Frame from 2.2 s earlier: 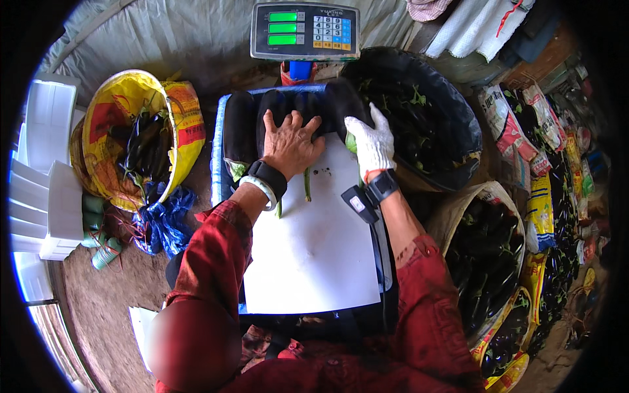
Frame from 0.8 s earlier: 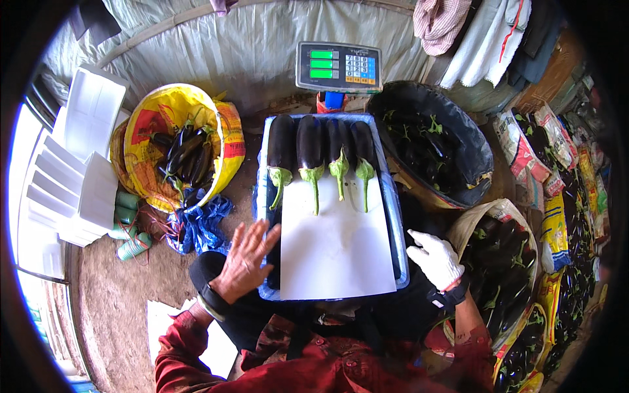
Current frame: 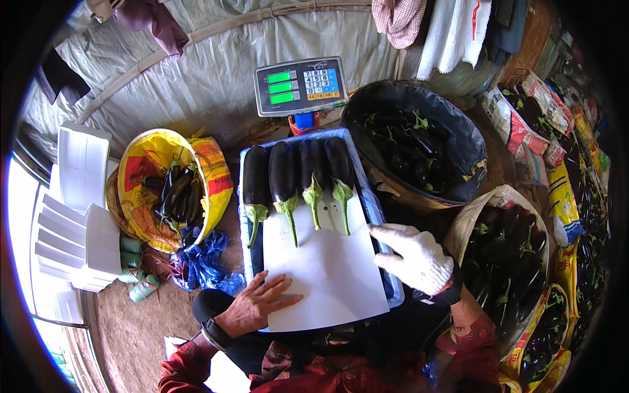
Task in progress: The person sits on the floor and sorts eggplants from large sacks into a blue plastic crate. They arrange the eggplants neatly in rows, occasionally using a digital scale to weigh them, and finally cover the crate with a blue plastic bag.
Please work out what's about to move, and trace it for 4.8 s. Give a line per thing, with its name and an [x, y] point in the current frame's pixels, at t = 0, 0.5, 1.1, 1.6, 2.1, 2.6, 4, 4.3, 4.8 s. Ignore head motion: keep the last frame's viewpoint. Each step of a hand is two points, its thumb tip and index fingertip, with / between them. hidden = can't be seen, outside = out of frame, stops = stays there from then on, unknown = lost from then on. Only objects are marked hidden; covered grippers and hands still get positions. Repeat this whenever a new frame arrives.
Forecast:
white paper sheet: [322, 270] [320, 252] [310, 234] [325, 231] [326, 232] [344, 227] stops
dark purple eggplant: hidden hidden hidden [475, 290] [478, 289] [295, 267] [275, 268] [273, 265] [268, 244]
dark purple eggplant: hidden hidden hidden hidden hidden hidden [346, 281] [299, 255] [303, 257]
left hand: [280, 314]/[298, 297] [278, 263]/[281, 270] [293, 278]/[296, 248] [280, 267]/[288, 239] [277, 264]/[283, 239] [263, 260]/[265, 228] [281, 261]/[257, 229] [281, 261]/[256, 232] [301, 273]/[298, 237]
right hand: [381, 260]/[376, 232] [373, 219]/[375, 196] [323, 272]/[309, 243] [510, 288]/[515, 290] [474, 292]/[473, 285] [371, 266]/[367, 230] [350, 301]/[356, 246] [298, 293]/[322, 237] [340, 287]/[349, 258]

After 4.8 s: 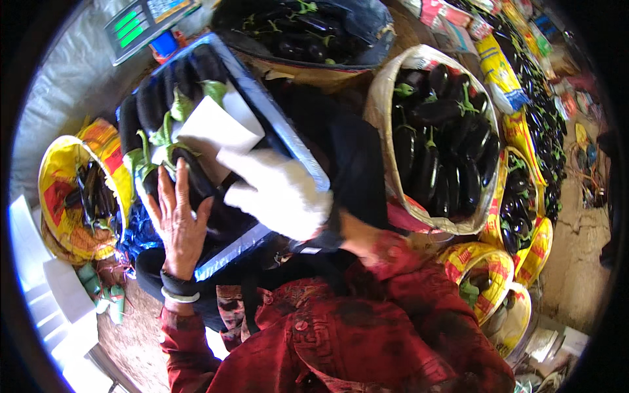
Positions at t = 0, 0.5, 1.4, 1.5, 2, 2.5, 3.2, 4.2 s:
dark purple eggplant: [155, 187] [154, 188] [161, 188] [162, 186] [164, 187] [172, 216] stops
dark purple eggplant: [197, 182] [200, 194] [202, 178] [204, 179] [200, 177] [208, 201] stops
dark purple eggplant: [426, 175] [427, 180] [211, 161] [211, 161] [217, 155] [238, 179] stops
left hand: [206, 201]/[180, 162] [202, 203]/[177, 166] [217, 188]/[188, 152] [218, 186]/[189, 151] [218, 190]/[187, 152] [186, 188]/[176, 167] [128, 316]/[117, 307] [179, 333]/[178, 330]
right hand: [240, 197]/[236, 158] [422, 160]/[438, 161] [229, 187]/[235, 121] [234, 188]/[230, 121] [227, 190]/[233, 119] outside outside outside

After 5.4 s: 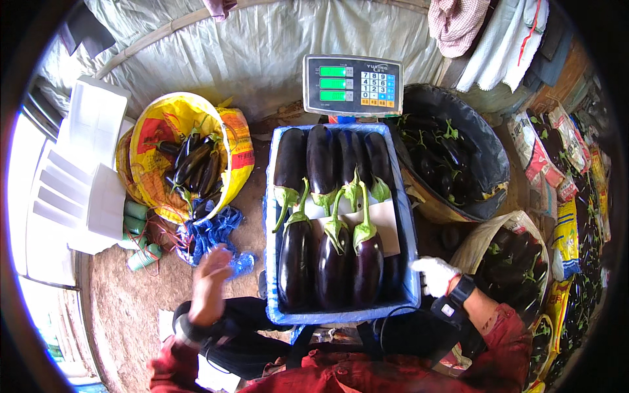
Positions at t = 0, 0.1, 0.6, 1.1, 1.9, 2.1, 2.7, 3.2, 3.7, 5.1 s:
dark purple eggplant: [296, 263] [296, 263] [296, 263] [296, 263] [296, 263] [293, 261] [293, 247] [293, 258] stops
dark purple eggplant: [333, 267] [333, 267] [333, 267] [333, 267] [333, 267] [333, 267] [328, 258] [327, 254] [325, 266] [325, 266]
dark purple eggplant: [368, 267] [368, 267] [368, 267] [368, 267] [368, 267] [362, 267] [358, 257] [350, 256] [348, 268] [352, 261]
dark purple eggplant: hidden hidden hidden hidden hidden hidden hidden [478, 304] [470, 290] [386, 256]
left hand: [223, 273]/[222, 255] [260, 287]/[262, 269] [259, 279]/[264, 285] [262, 292]/[265, 295] [280, 279]/[258, 234] [298, 281]/[280, 241] [335, 276]/[322, 238] [343, 280]/[362, 261] [341, 281]/[361, 263] [358, 286]/[368, 251]
right hand: [412, 262]/[405, 266] [400, 281]/[400, 280] [395, 301]/[407, 295] [393, 302]/[409, 293] [371, 295]/[393, 260] [361, 290]/[382, 257] [342, 293]/[382, 261] [347, 285]/[371, 265] [461, 292]/[473, 299] [374, 280]/[414, 240]

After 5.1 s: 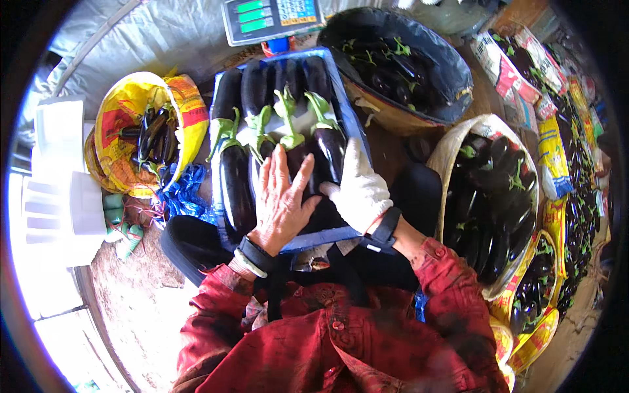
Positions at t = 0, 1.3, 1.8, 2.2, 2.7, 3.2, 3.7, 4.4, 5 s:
dark purple eggplant: [300, 172] [304, 174] [290, 172] [290, 181] [296, 190] [305, 186] [308, 185] [311, 191] [311, 191]
dark purple eggplant: [331, 157] [341, 173] [325, 146] [335, 150] [481, 166] [485, 200] hidden hidden hidden
left hand: [314, 200]/[310, 155] [323, 192]/[321, 153] [303, 191]/[305, 148] [293, 186]/[298, 146] [299, 186]/[302, 146] [310, 195]/[308, 148] [283, 180]/[280, 147] [260, 99]/[251, 90] [268, 90]/[247, 90]
right hand: [326, 186]/[361, 137] [345, 125]/[353, 113] [321, 167]/[341, 126] [323, 166]/[350, 124] [491, 154]/[498, 130] [474, 197]/[497, 182] [322, 199]/[332, 153] [262, 131]/[260, 110] [289, 118]/[291, 111]

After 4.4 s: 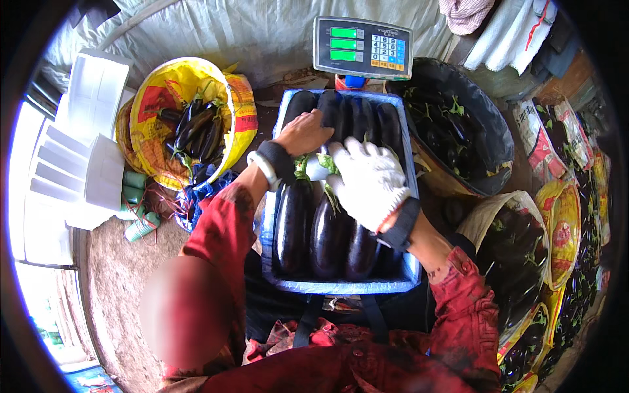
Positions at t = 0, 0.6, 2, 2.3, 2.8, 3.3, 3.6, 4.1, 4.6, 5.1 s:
dark purple eggplant: [329, 113] [327, 120] [315, 100] [401, 90] [503, 271] [485, 274] [485, 274] hidden hidden hidden
dark purple eggplant: [514, 254] [514, 254] [514, 254] [514, 254] [514, 254] [494, 249] [512, 238] [328, 121] [330, 112] [329, 113]
left hand: [331, 133]/[321, 119] [339, 125]/[315, 117] [324, 128]/[305, 104] [360, 151]/[354, 93] [327, 209]/[335, 173] [318, 210]/[327, 180] [323, 198]/[332, 174] [335, 112]/[341, 105] [332, 135]/[326, 93] [342, 124]/[334, 93]
right hand: [338, 175]/[342, 152] [359, 163]/[360, 156] [352, 169]/[355, 149] [409, 119]/[412, 105] [522, 263]/[512, 259] [509, 237]/[511, 261] [509, 231]/[520, 243] [424, 198]/[443, 152] [407, 215]/[418, 189] [382, 199]/[391, 176]

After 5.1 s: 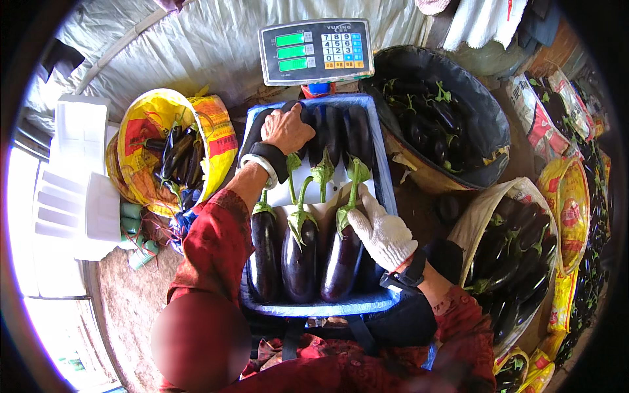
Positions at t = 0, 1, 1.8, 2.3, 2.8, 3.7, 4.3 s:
dark purple eggplant: [300, 258] [300, 258] [306, 247] [304, 242] [303, 244] [302, 259] [302, 259]
dark purple eggplant: [343, 257] [345, 257] [348, 246] [362, 249] [408, 254] [346, 255] [343, 264]
left hand: [309, 136]/[298, 104] [276, 243]/[265, 208] [314, 257]/[292, 222] [314, 252]/[284, 212] [309, 257]/[280, 222] [247, 161]/[248, 170] [252, 157]/[255, 167]
right hand: [352, 216]/[363, 187] [371, 261]/[386, 232] [331, 267]/[377, 228] [366, 258]/[371, 222] [426, 252]/[413, 227] [342, 267]/[374, 231] [301, 223]/[306, 193]

